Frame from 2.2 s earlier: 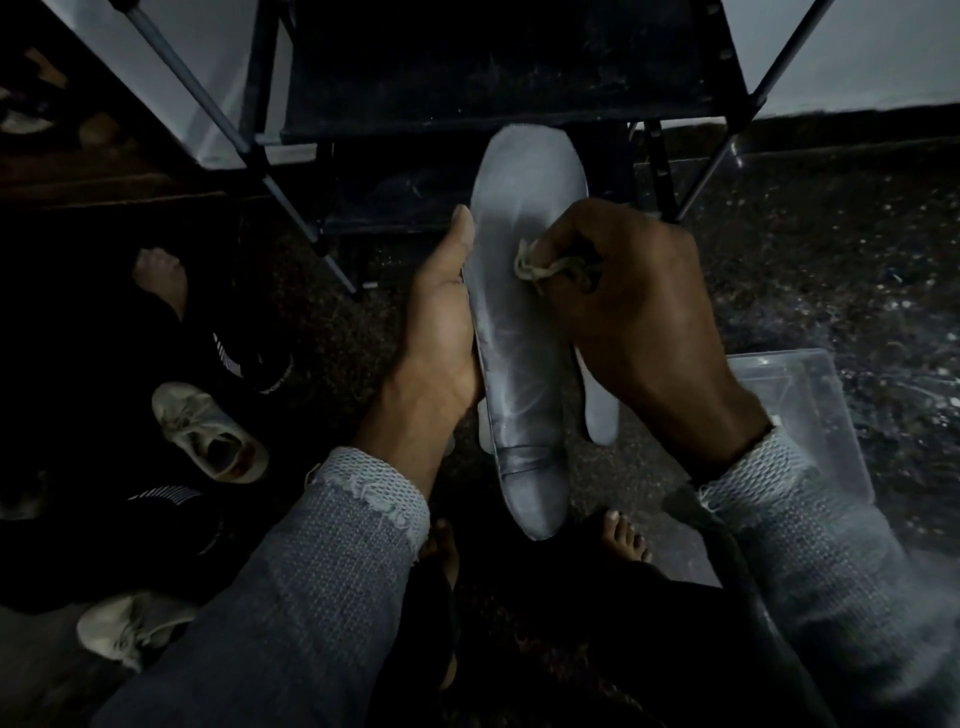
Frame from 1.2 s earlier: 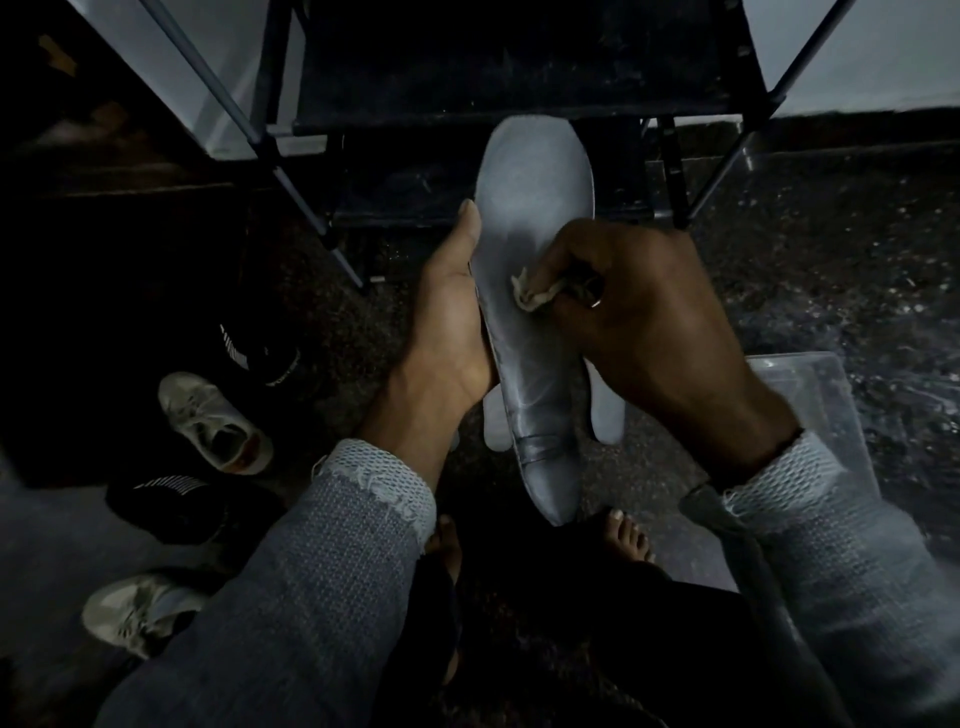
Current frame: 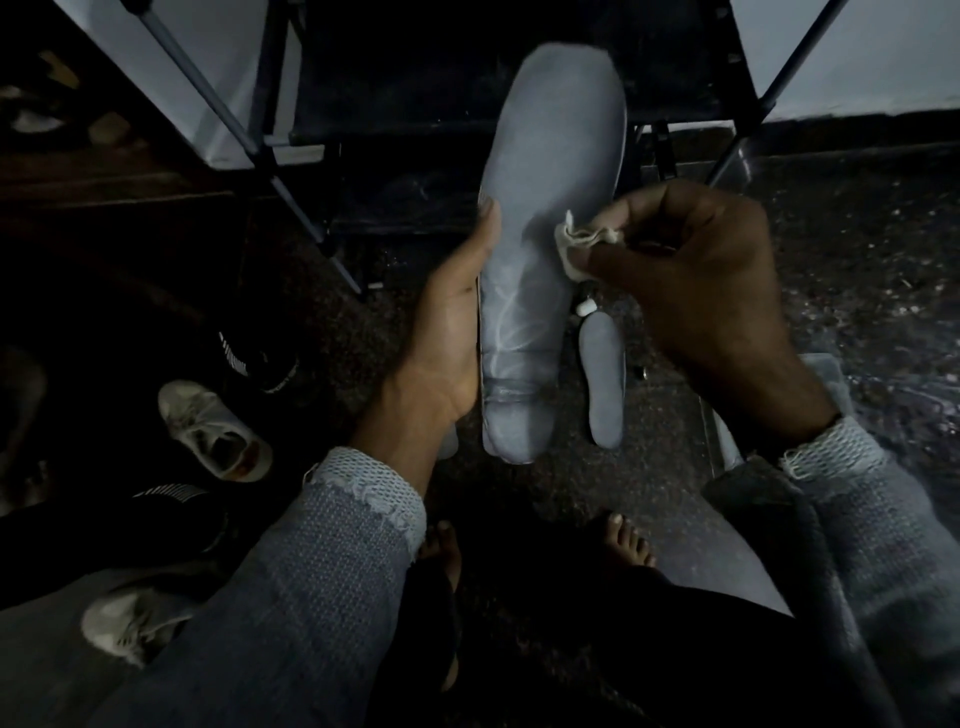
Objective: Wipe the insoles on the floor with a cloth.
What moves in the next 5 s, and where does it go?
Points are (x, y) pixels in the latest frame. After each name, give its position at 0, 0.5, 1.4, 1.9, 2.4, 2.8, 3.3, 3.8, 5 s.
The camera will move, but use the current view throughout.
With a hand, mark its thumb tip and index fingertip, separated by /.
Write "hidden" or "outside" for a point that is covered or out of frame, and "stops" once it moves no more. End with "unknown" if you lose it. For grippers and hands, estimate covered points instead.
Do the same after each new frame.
grey insole with creased heel: (534, 252) (520, 251) (525, 251) (515, 256) (516, 259) (515, 255) (515, 258) (515, 257) (524, 220)
small white cloth: (579, 246) (525, 291) (523, 307) (512, 314) (512, 322) (508, 313) (509, 327) (549, 293) (550, 270)
left hand: (495, 211)/(569, 231) (486, 225)/(556, 261) (469, 217)/(557, 239) (463, 217)/(543, 240) (466, 224)/(534, 241) (466, 218)/(539, 233) (467, 221)/(541, 236) (450, 214)/(542, 240) (473, 226)/(535, 247)
right hand: (569, 243)/(594, 235) (531, 279)/(529, 281) (535, 297)/(527, 297) (524, 304)/(516, 302) (518, 312)/(515, 309) (517, 307)/(508, 306) (513, 324)/(507, 321) (536, 290)/(555, 279) (561, 263)/(552, 264)

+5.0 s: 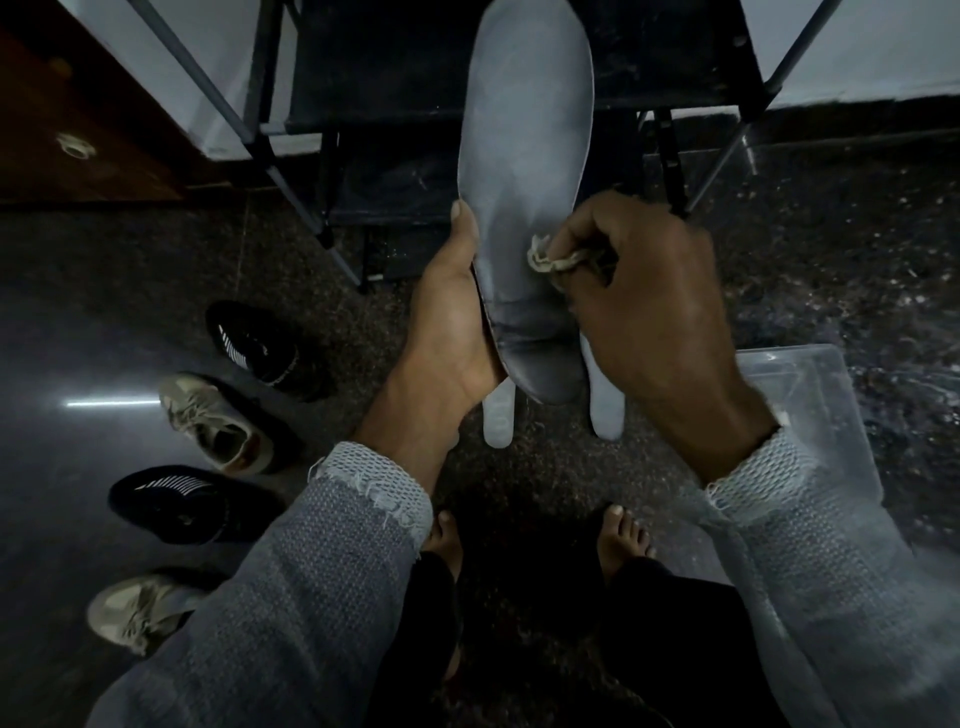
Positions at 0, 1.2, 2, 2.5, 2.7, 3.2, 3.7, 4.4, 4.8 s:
grey insole with creased heel: (523, 207) (533, 219) (521, 222) (516, 220) (512, 218) (510, 219) (507, 218) (510, 172) (502, 176)
small white cloth: (550, 258) (506, 305) (505, 317) (505, 317) (540, 310) (539, 320) (542, 311) (539, 276) (510, 296)
left hand: (472, 214)/(536, 235) (482, 216)/(554, 231) (465, 214)/(535, 225) (458, 215)/(530, 225) (451, 211)/(535, 225) (449, 220)/(512, 235) (435, 209)/(521, 231) (455, 208)/(539, 208) (459, 198)/(544, 207)
right hand: (561, 251)/(553, 252) (529, 294)/(501, 296) (524, 306)/(495, 309) (522, 304)/(497, 309) (557, 303)/(537, 306) (551, 314)/(534, 318) (535, 319)/(547, 302) (539, 279)/(546, 268) (523, 290)/(511, 286)

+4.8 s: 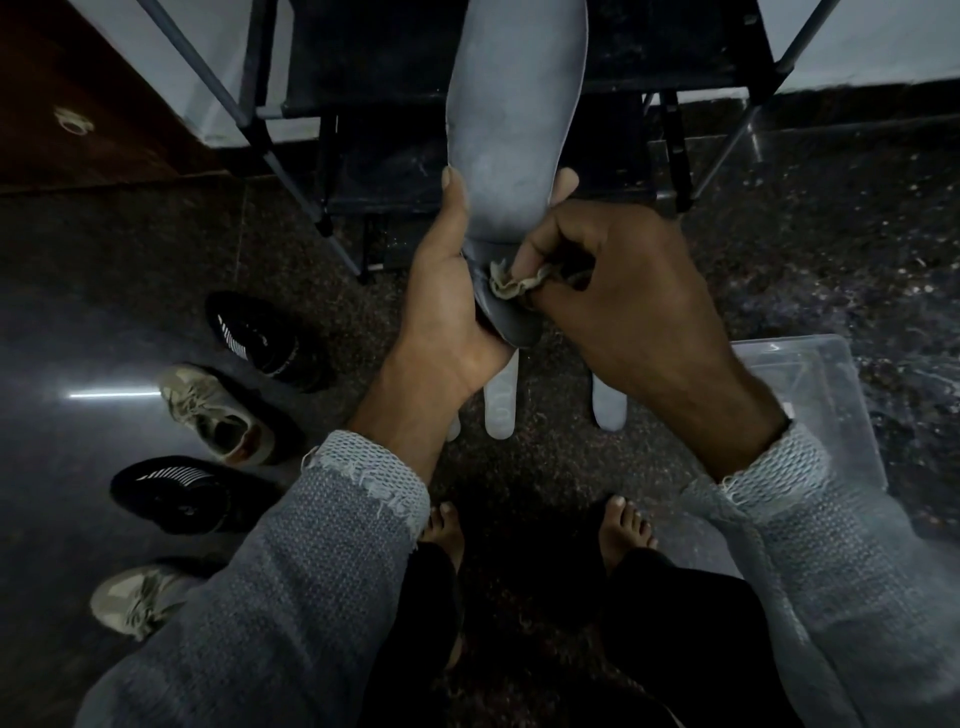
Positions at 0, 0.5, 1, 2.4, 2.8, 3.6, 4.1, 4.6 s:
small white cloth: (513, 282) (495, 297) (486, 311) (490, 309) (509, 287) (536, 291) (546, 314) (540, 294)
left hand: (461, 180)/(548, 191) (434, 175)/(549, 175) (438, 176)/(549, 171) (443, 182)/(549, 182) (445, 183)/(559, 183) (449, 185)/(551, 178) (445, 185)/(540, 176) (450, 189)/(552, 183)
right hand: (527, 276)/(514, 272) (513, 287)/(503, 290) (497, 300)/(491, 303) (505, 295)/(489, 303) (524, 274)/(506, 283) (546, 285)/(534, 290) (543, 317)/(538, 320) (531, 294)/(543, 284)

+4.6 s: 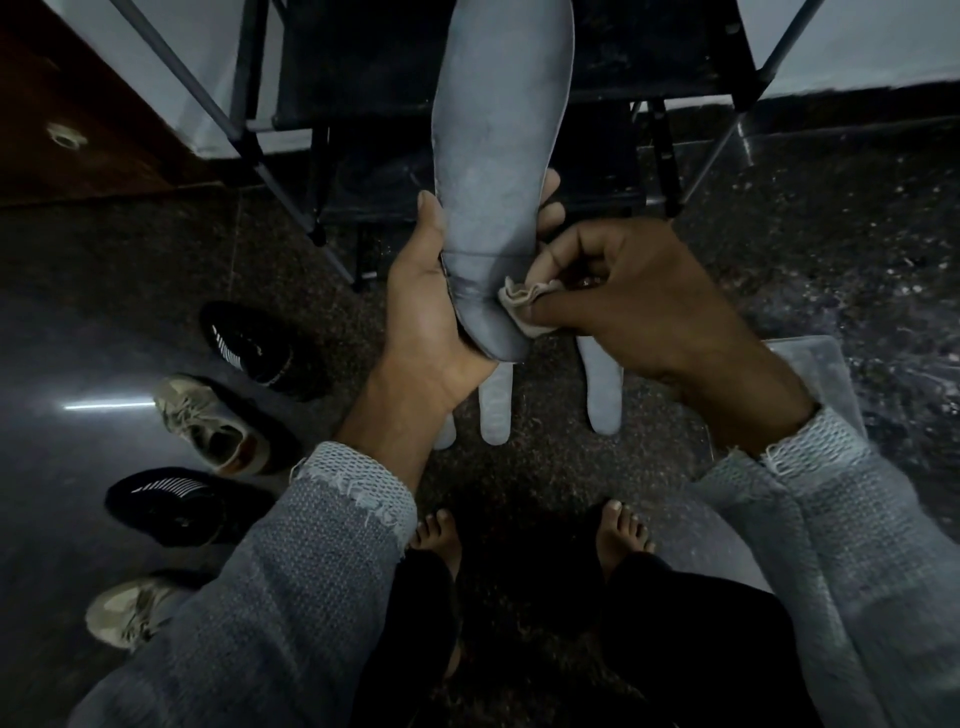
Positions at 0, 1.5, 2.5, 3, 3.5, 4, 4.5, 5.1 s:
grey insole with creased heel: (492, 171) (502, 239) (508, 241) (506, 249) (507, 257) (514, 254) (527, 256) (509, 267)
small white cloth: (526, 303) (495, 293) (498, 290) (504, 304) (512, 311) (523, 288) (552, 248) (530, 253)
left hand: (437, 200)/(537, 193) (450, 203)/(546, 216) (461, 207)/(568, 225) (462, 217)/(550, 228) (455, 215)/(537, 232) (472, 218)/(550, 241) (477, 228)/(557, 245) (481, 219)/(525, 239)
right hand: (517, 304)/(529, 293) (519, 287)/(494, 289) (525, 284)/(497, 287) (534, 294)/(501, 299) (539, 296)/(513, 305) (545, 280)/(523, 281) (550, 241)/(554, 240) (544, 248)/(533, 248)

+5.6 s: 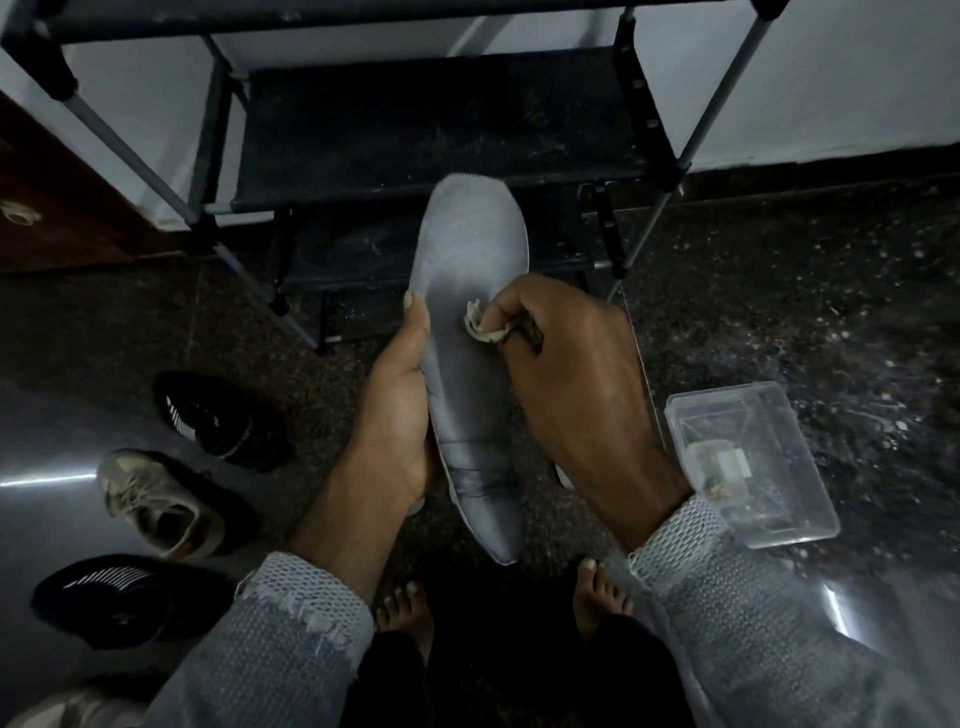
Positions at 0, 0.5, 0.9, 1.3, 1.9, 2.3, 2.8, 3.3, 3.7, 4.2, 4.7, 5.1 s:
grey insole with creased heel: (466, 360) (475, 366) (478, 370) (477, 380) (502, 382) (513, 390) (502, 390) (458, 361) (467, 359) (512, 341) (515, 361) (518, 397)
small white cloth: (483, 326) (497, 318) (488, 333) (467, 349) (524, 315) (532, 314) (506, 325) (541, 374) (533, 398) (572, 382) (568, 402) (556, 429)
left hand: (428, 300)/(496, 321) (431, 305)/(498, 323) (432, 300)/(498, 315) (441, 307)/(505, 322) (457, 313)/(524, 331) (471, 325)/(529, 335) (462, 321)/(518, 333) (401, 301)/(464, 308) (414, 298)/(477, 310) (477, 351)/(487, 354) (484, 368)/(490, 370) (492, 424)/(498, 430)
right hand: (504, 316)/(489, 326) (520, 316)/(496, 317) (510, 326)/(488, 330) (492, 340)/(465, 343) (536, 307)/(522, 311) (542, 303)/(528, 308) (511, 322)/(506, 317) (528, 364)/(512, 357) (500, 381)/(503, 384) (542, 361)/(548, 368) (541, 386)/(547, 391) (544, 419)/(544, 421)

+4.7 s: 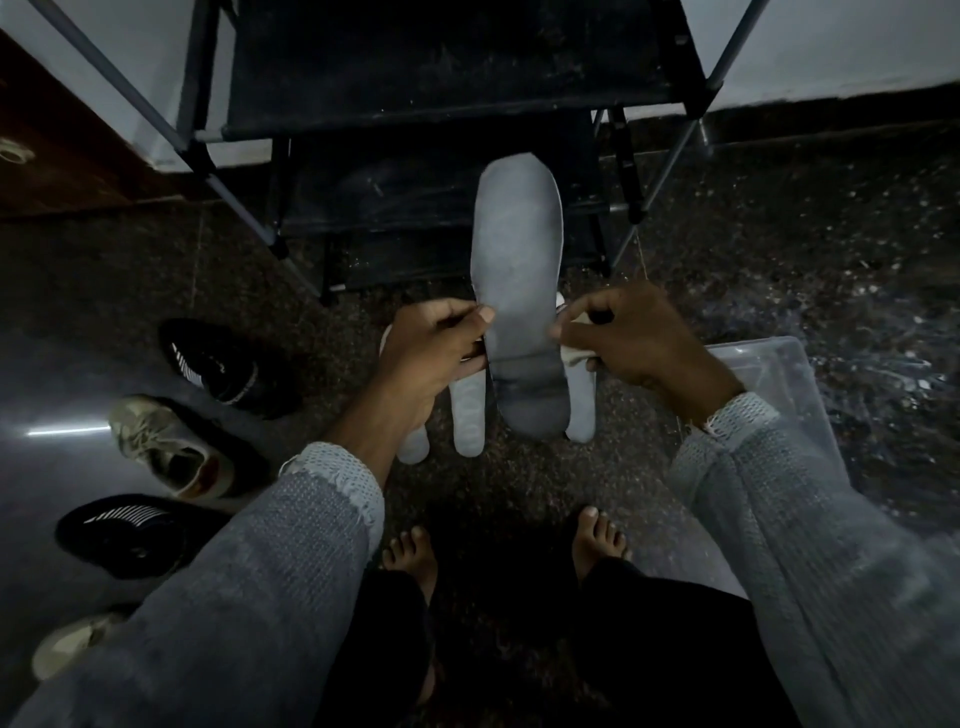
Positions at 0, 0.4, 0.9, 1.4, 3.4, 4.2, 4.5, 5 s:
grey insole with creased heel: (521, 297) (524, 343) (521, 361) (519, 375) stops
small white cloth: (576, 342) (563, 377) (551, 387) (551, 411) (479, 400) (517, 351) (502, 347) (490, 319)
light grey insole with swirl marks: (468, 405) (468, 405) (468, 405) (468, 405) (428, 357) hidden hidden (302, 221)
left hand: (488, 305)/(495, 308) (497, 371)/(503, 377) (492, 390)/(499, 395) (500, 400)/(504, 403) (435, 406)/(439, 404) (440, 338)/(447, 352) (383, 267)/(457, 290) (366, 210)/(492, 224)
right hand: (548, 325)/(554, 331) (551, 366)/(550, 369) (545, 377)/(544, 384) (542, 401)/(543, 405) (472, 395)/(478, 389) (496, 333)/(499, 322) (481, 327)/(478, 309) (468, 299)/(465, 284)

